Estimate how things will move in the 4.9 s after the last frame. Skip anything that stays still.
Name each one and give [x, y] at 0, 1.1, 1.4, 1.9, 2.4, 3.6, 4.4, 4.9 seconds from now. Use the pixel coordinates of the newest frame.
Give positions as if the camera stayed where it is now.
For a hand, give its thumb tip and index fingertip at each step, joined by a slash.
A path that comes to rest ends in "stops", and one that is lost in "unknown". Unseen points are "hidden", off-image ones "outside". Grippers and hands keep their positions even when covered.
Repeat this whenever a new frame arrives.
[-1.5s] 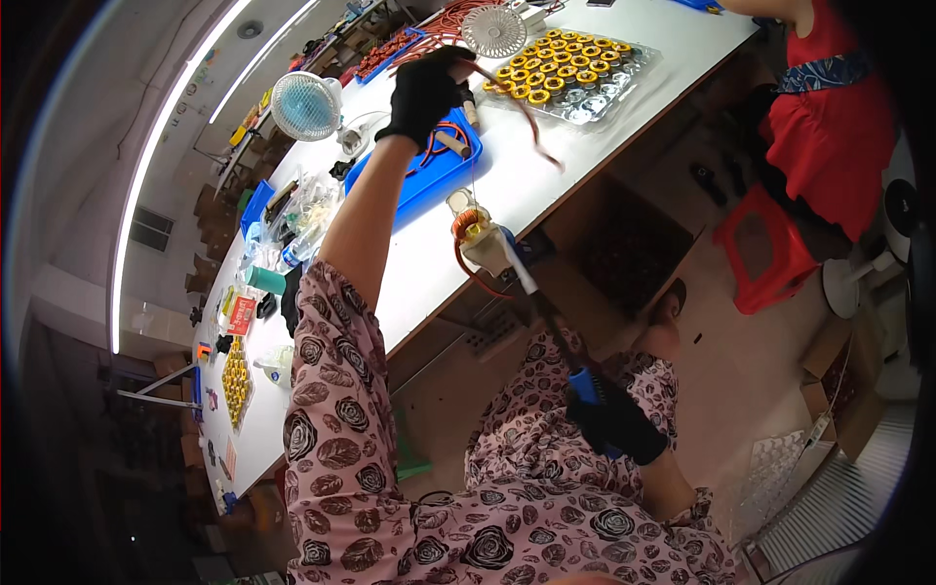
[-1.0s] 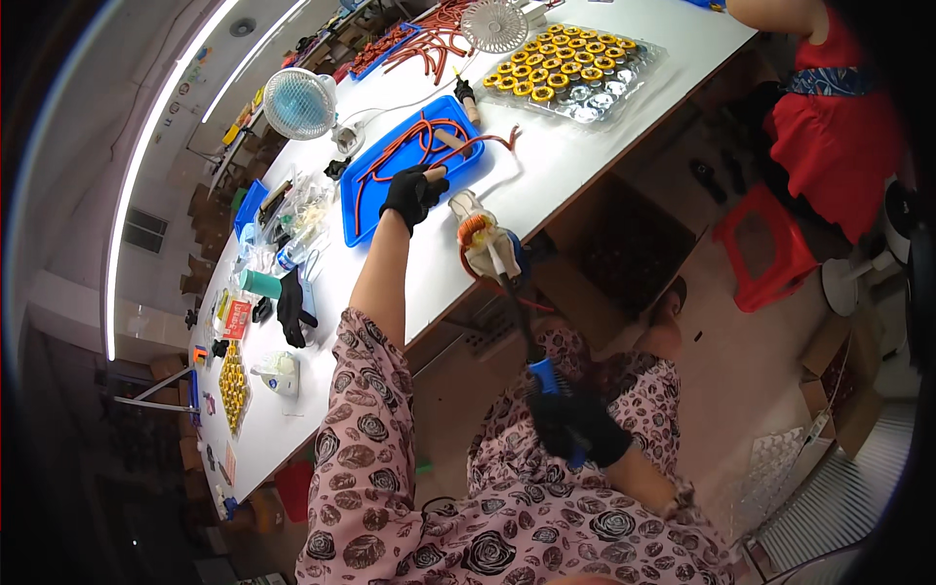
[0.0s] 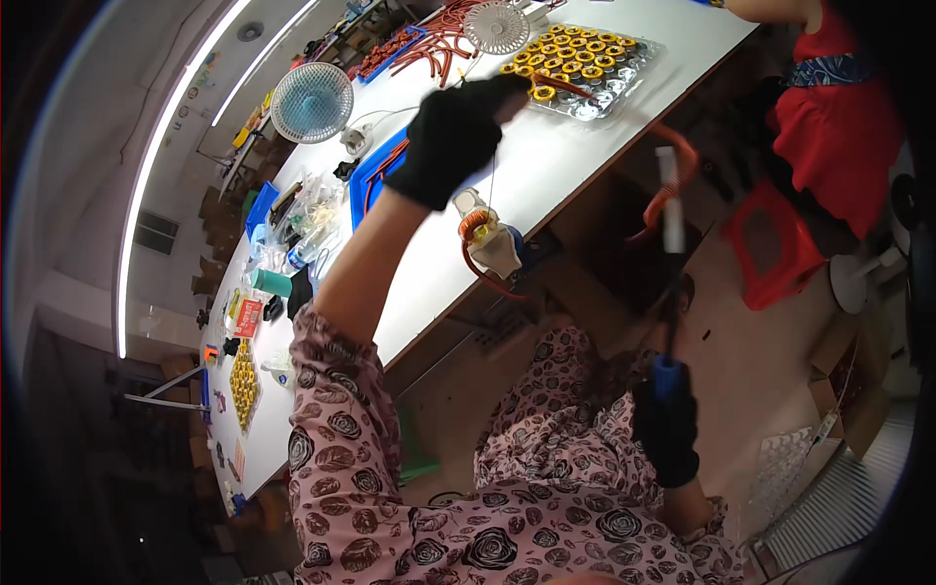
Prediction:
blue-handled hook tool: [671, 307] [645, 443] [702, 314] [500, 325] [598, 416] [579, 347] [543, 343] [534, 344]
red-sleeved copper wire: [629, 117] [569, 309] [624, 155] [463, 139] [523, 284] [619, 88] [668, 169] [512, 93]
left hand: [515, 111]/[522, 92] [513, 280]/[530, 248] [522, 137]/[538, 119] [463, 159]/[463, 162] [457, 230]/[449, 197] [546, 83]/[546, 68] [578, 135]/[615, 109] [476, 95]/[474, 88]
right hand: [627, 392]/[634, 380] [661, 510]/[651, 502] [656, 392]/[673, 374] [495, 373]/[496, 372] [629, 475]/[616, 466] [599, 414]/[598, 411] [553, 400]/[555, 399] [548, 400]/[547, 399]

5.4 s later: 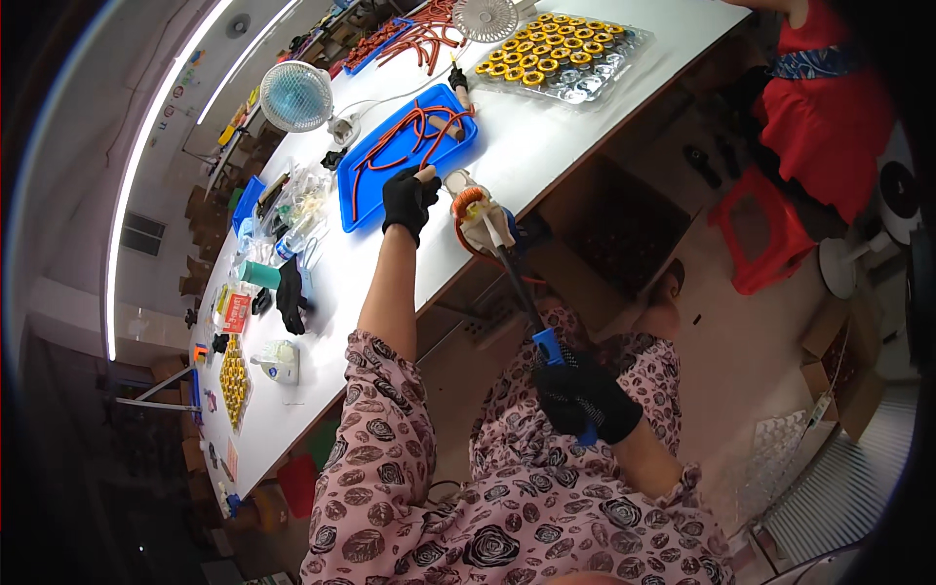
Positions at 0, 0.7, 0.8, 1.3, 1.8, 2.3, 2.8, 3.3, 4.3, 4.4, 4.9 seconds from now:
blue-handled hook tool: [534, 317] [653, 293] [581, 320] [500, 293] [641, 428] [552, 329] [558, 332] [664, 355] [580, 354] [626, 404] [599, 328]
red-sleeved copper wire: [446, 129] [579, 136] [542, 36] [481, 96] [558, 301] [492, 85] [485, 158] [558, 241] [488, 180] [532, 270] [483, 29]
left hand: [435, 168]/[434, 166] [495, 86]/[500, 71] [473, 80]/[471, 75] [450, 146]/[449, 146] [509, 261]/[541, 235] [450, 105]/[448, 103] [444, 167]/[437, 150] [516, 221]/[535, 195] [442, 179]/[440, 165] [466, 217]/[468, 196] [440, 85]/[446, 67]
right hand: [550, 382]/[548, 385] [630, 386]/[630, 371] [587, 388]/[586, 381] [506, 346]/[507, 349] [666, 482]/[654, 477] [556, 384]/[559, 383] [580, 399]/[577, 396] [651, 433]/[659, 414] [607, 424]/[604, 430] [648, 456]/[637, 471] [610, 402]/[611, 388]

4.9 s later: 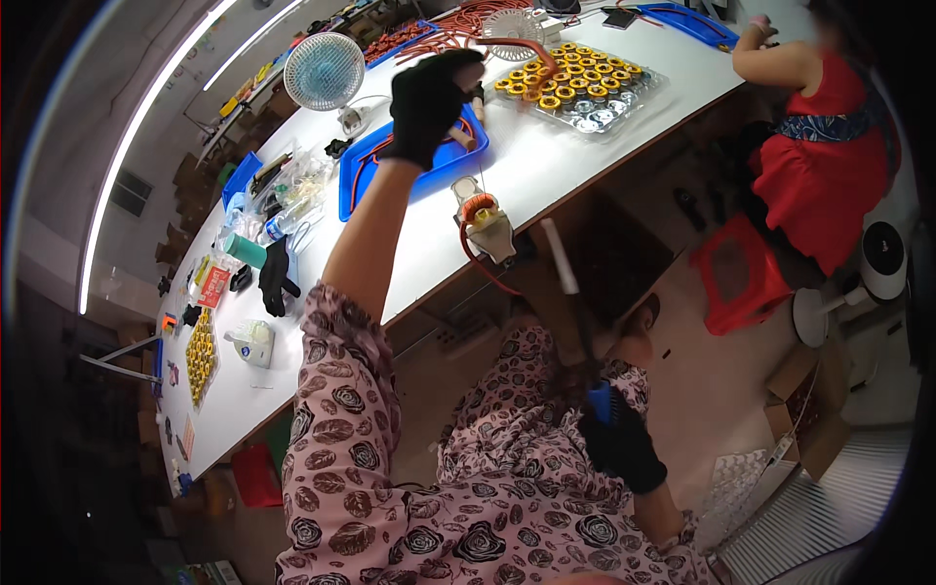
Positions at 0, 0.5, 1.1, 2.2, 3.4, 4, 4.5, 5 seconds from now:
blue-handled hook tool: [585, 344] [538, 318] [630, 381] [541, 337] [683, 350] [522, 291] [609, 413] [670, 273]
red-sleeved copper wire: [526, 44] [457, 133] [556, 307] [484, 139] [572, 228] [481, 130] [536, 287] [491, 180]
left hand: [474, 88]/[484, 72] [456, 154]/[457, 152] [501, 193]/[529, 171] [460, 154]/[460, 156] [480, 136]/[500, 108] [472, 155]/[474, 152] [502, 272]/[525, 249] [479, 120]/[478, 103]
right hand: [589, 416]/[590, 403] [543, 367]/[540, 370] [620, 449]/[627, 435] [547, 382]/[542, 382] [650, 426]/[629, 422] [525, 342]/[522, 338] [628, 480]/[617, 486] [616, 366]/[622, 346]

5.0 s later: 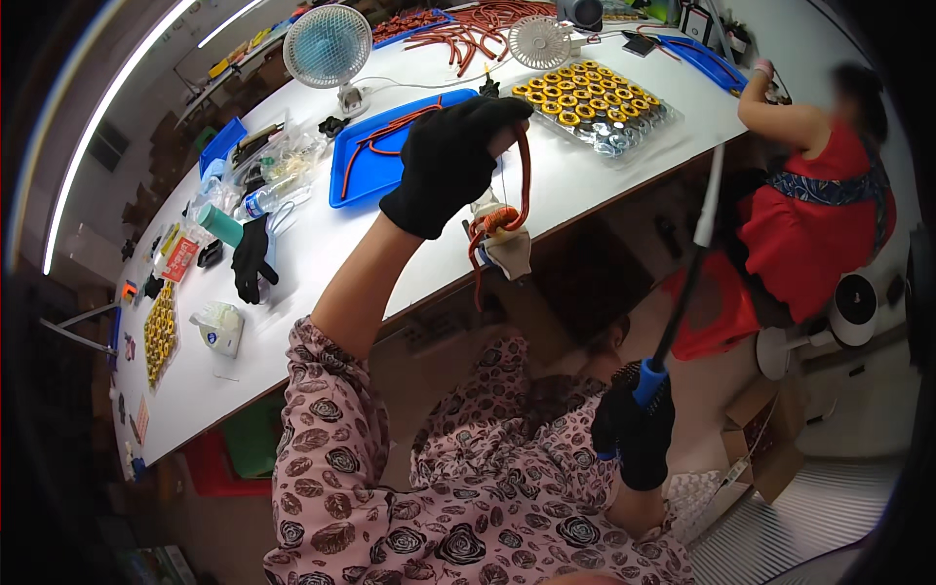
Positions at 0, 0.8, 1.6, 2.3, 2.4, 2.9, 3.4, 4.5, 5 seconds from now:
blue-handled hook tool: [677, 310] [658, 264] [550, 344] [568, 394] [568, 397] [598, 474] [584, 458] [556, 340] [564, 356]
red-sleeved copper wire: [525, 197] [587, 149] [505, 199] [515, 269] [520, 305] [566, 359] [570, 386] [465, 113] [488, 164]
left hand: [523, 131]/[528, 113] [490, 116]/[498, 102] [476, 186]/[474, 162] [525, 310]/[520, 290] [524, 323]/[516, 305] [539, 353]/[537, 328] [542, 315]/[568, 299] [457, 125]/[457, 128] [458, 155]/[450, 141]
right hand: [619, 393]/[624, 374] [622, 319]/[620, 310] [563, 400]/[563, 403] [592, 459]/[580, 454] [596, 461]/[584, 455] [616, 529]/[604, 530] [609, 501]/[596, 510] [565, 405]/[563, 403] [573, 421]/[571, 420]

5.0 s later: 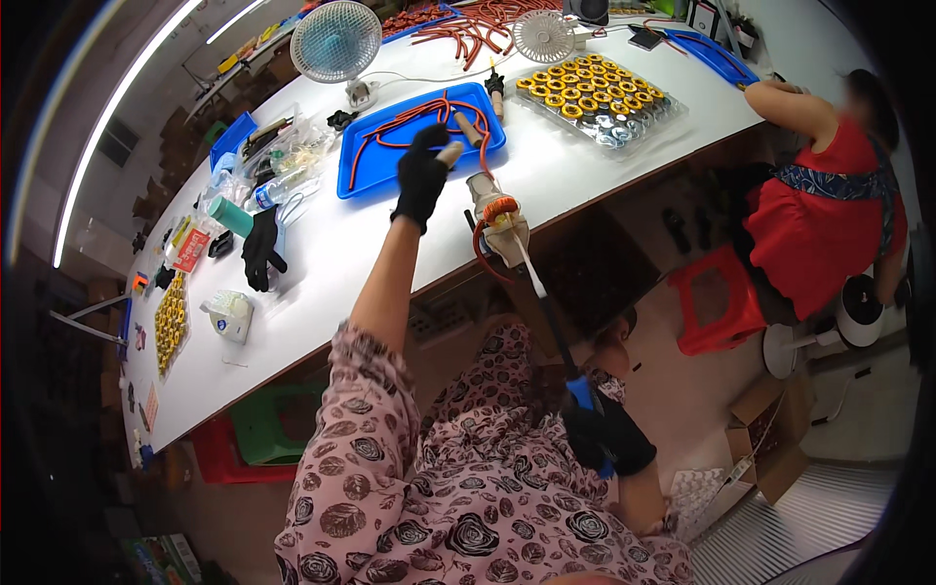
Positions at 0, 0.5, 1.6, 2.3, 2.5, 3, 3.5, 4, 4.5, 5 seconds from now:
blue-handled hook tool: [562, 345] [613, 402] [583, 389] [573, 343] [553, 319] [538, 291] [592, 421] [638, 372] [556, 305] [602, 396]
red-sleeved copper wire: [484, 154] [566, 404] [474, 209] [457, 104] [468, 151] [468, 166] [525, 277] [461, 292] [442, 149] [540, 262]
left hand: [457, 146]/[448, 132] [500, 209]/[526, 186] [444, 173]/[461, 144] [441, 104]/[441, 90] [459, 135]/[462, 127] [472, 143]/[473, 143] [420, 193]/[419, 164] [469, 198]/[485, 167] [467, 134]/[469, 134] [419, 191]/[408, 156]
right hand: [570, 410]/[569, 409] [615, 456]/[602, 455] [600, 464]/[589, 463] [575, 412]/[578, 410] [557, 373]/[558, 375] [541, 341]/[541, 337] [620, 477]/[611, 481] [626, 435]/[629, 430] [557, 360]/[561, 361] [623, 450]/[607, 471]

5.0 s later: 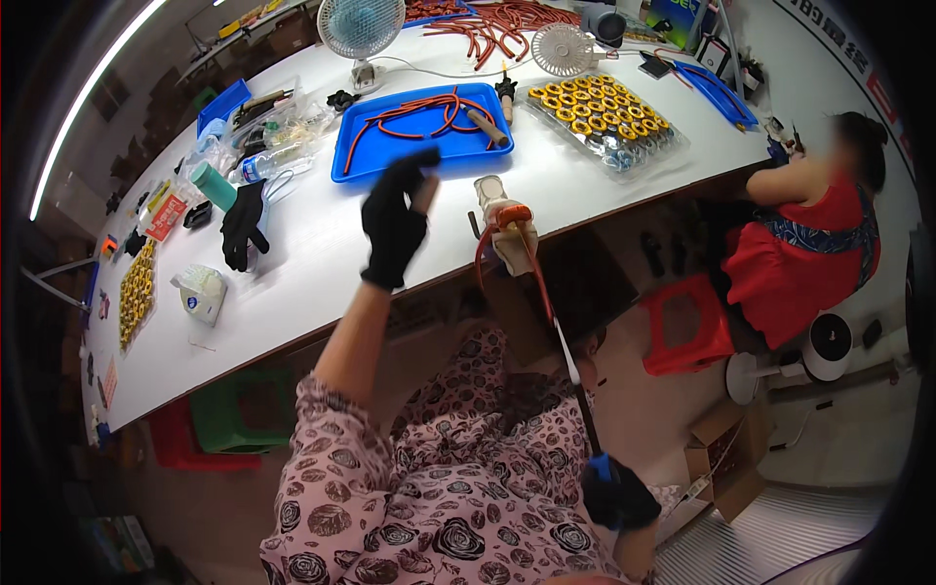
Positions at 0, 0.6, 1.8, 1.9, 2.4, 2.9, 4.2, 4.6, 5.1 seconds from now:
blue-handled hook tool: [585, 409] [623, 357] [568, 330] [565, 329] [560, 334] [600, 442] [563, 304] [589, 397] [655, 379]
red-sleeved copper wire: [538, 275] [461, 260] [427, 105] [423, 128] [462, 135] [546, 391] [448, 125] [535, 252] [481, 312]
left hand: [437, 186]/[432, 149] [453, 150]/[447, 126] [474, 101]/[475, 100] [476, 120]/[480, 122] [496, 164]/[495, 154] [546, 311]/[559, 285] [490, 135]/[497, 141] [473, 190]/[472, 178] [485, 215]/[488, 188]
right hand: [603, 463]/[587, 482] [604, 421]/[607, 416] [565, 390]/[568, 387] [563, 388]/[565, 387] [567, 399]/[570, 394] [620, 488]/[605, 499] [564, 357]/[568, 355] [611, 451]/[588, 464] [630, 436]/[619, 439]

